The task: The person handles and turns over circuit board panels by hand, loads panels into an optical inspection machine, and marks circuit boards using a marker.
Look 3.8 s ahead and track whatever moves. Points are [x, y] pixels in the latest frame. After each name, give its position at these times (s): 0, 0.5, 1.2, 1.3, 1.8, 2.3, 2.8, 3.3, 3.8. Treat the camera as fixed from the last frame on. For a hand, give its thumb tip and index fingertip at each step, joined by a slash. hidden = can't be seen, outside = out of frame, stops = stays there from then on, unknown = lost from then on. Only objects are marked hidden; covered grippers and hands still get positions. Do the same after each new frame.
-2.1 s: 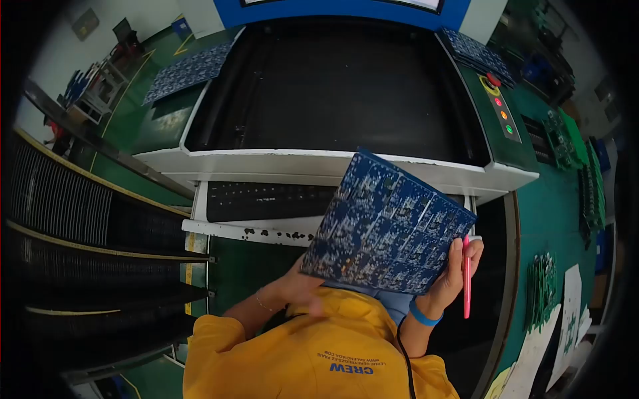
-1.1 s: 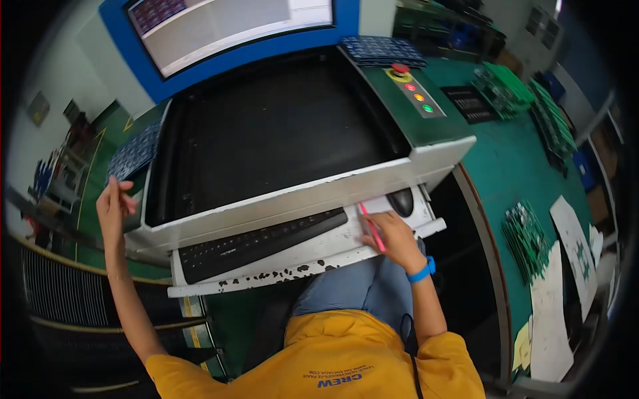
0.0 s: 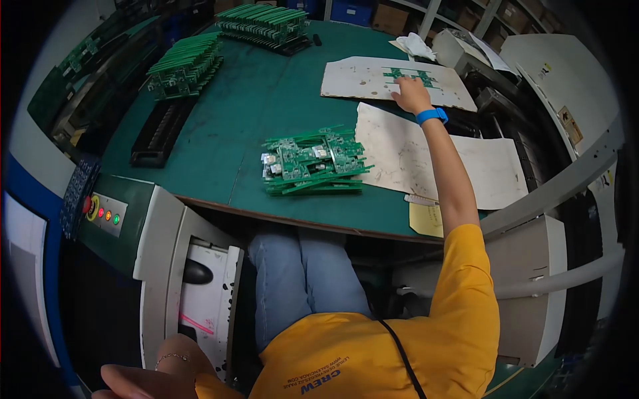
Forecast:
green H-shaped circuit board panel: [410, 77] [403, 87] [364, 238] [349, 239] [332, 237] stops
left hand: outside/[129, 375] [131, 298]/[140, 259] [305, 296]/[308, 245] [309, 293]/[304, 244] [294, 283]/[284, 246] [294, 273]/[283, 242] [275, 273]/[282, 246] [279, 277]/[282, 249] [280, 275]/[282, 247]
right hand: [394, 95]/[396, 84] [407, 106]/[405, 103] [412, 191]/[418, 188] [400, 195]/[405, 193] [409, 195]/[388, 187] [405, 198]/[382, 190] stops

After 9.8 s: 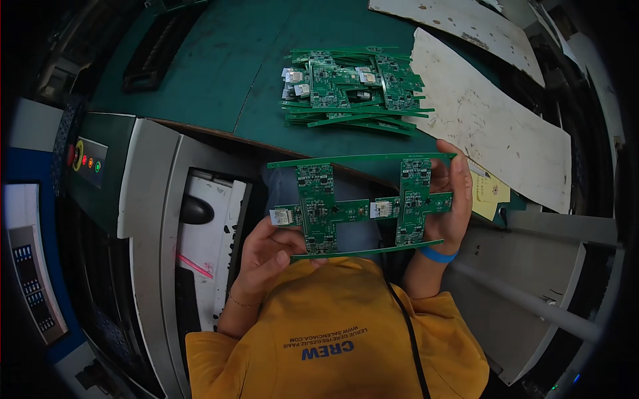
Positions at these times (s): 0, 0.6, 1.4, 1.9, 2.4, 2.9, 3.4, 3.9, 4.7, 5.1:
green H-shaped circuit board panel: [363, 208] [359, 209] [353, 208] [358, 207] [362, 205] [365, 201] [358, 200] [356, 200] [356, 199] [357, 188]
left hand: [286, 255]/[299, 208] [288, 250]/[298, 208] [283, 247]/[291, 213] [281, 252]/[294, 212] [280, 253]/[295, 213] [278, 253]/[294, 214] [276, 245]/[291, 211] [274, 238]/[291, 208] [272, 237]/[288, 209] [265, 223]/[282, 193]

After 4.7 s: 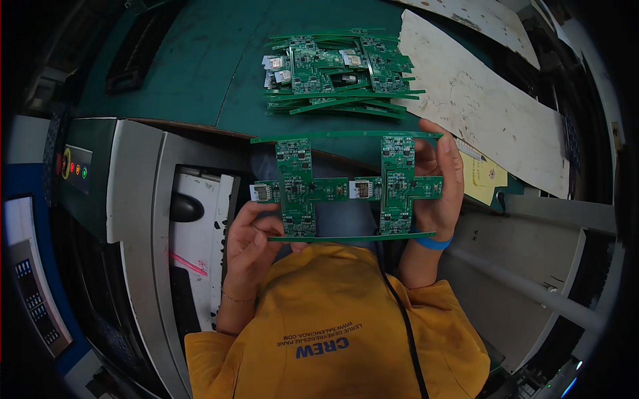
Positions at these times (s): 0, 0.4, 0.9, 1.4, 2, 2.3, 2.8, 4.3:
green H-shaped circuit board panel: [346, 188] [347, 176] [336, 64] stops
blue circuit board panel: hidden [573, 140] [573, 140] [574, 142] [613, 156] [511, 330] [386, 329] [175, 384]
left hand: [258, 232]/[274, 202] [249, 218]/[265, 185] [280, 88]/[289, 69] [286, 101]/[292, 85] [281, 141]/[275, 101] [309, 202]/[309, 148] [282, 271]/[283, 221] [106, 351]/[108, 351]

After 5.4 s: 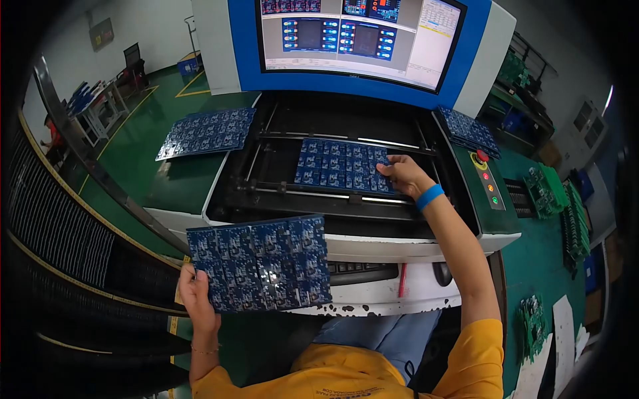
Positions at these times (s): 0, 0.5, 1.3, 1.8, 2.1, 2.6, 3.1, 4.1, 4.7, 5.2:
pink marker: [402, 280] [402, 280] [402, 280] [402, 280] [402, 280] [402, 280] [402, 280] [402, 280] [413, 273] [445, 322]
blue circuit board panel: [344, 167] [292, 162] [308, 163] [308, 163] [308, 163] [308, 163] hidden hidden hidden hidden
blue circuit board panel: [262, 264] [305, 288] [351, 308] [369, 315] [388, 316] [385, 315] [388, 316] [381, 315] [339, 304] [369, 312]
left hand: [199, 268]/[200, 278] [243, 280]/[240, 281] [296, 294]/[292, 299] [312, 311]/[311, 312] [256, 289]/[245, 277] [235, 286]/[219, 273] [239, 286]/[222, 270] [298, 301]/[289, 281] [298, 298]/[304, 295] [334, 305]/[340, 306]
right hand: [376, 165]/[388, 158] [323, 161]/[340, 153] [498, 205]/[500, 204] [412, 322]/[413, 302] [428, 321]/[428, 308] [423, 321]/[423, 310] [425, 321]/[426, 310] [415, 317]/[414, 305] [415, 280]/[422, 277] [457, 327]/[451, 320]

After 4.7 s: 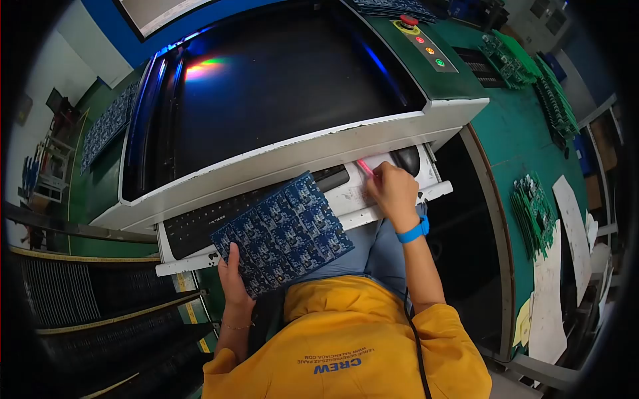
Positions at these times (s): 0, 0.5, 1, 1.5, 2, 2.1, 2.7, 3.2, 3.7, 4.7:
pink marker: [367, 171] [414, 227] [397, 250] [427, 244] [428, 242] [419, 252] [421, 216] [394, 179] [554, 260] hidden
blue circuit board panel: [283, 235] [316, 234] [335, 243] [334, 240] [324, 207] [306, 206] [108, 122] hidden hidden hidden
left hand: [232, 244]/[240, 237] [270, 239]/[278, 237] [301, 256]/[308, 251] [291, 251]/[300, 247] [289, 284]/[298, 241] [280, 260]/[284, 244] [88, 148]/[96, 153] [118, 157]/[134, 168] [406, 238]/[397, 238] [487, 261]/[483, 265]
right hand: [373, 178]/[380, 172] [433, 233]/[424, 222] [371, 222]/[391, 232] [419, 223]/[422, 225] [401, 206]/[419, 215] [392, 213]/[409, 216] [409, 204]/[416, 205] [393, 205]/[404, 176] [535, 298]/[549, 289] unknown

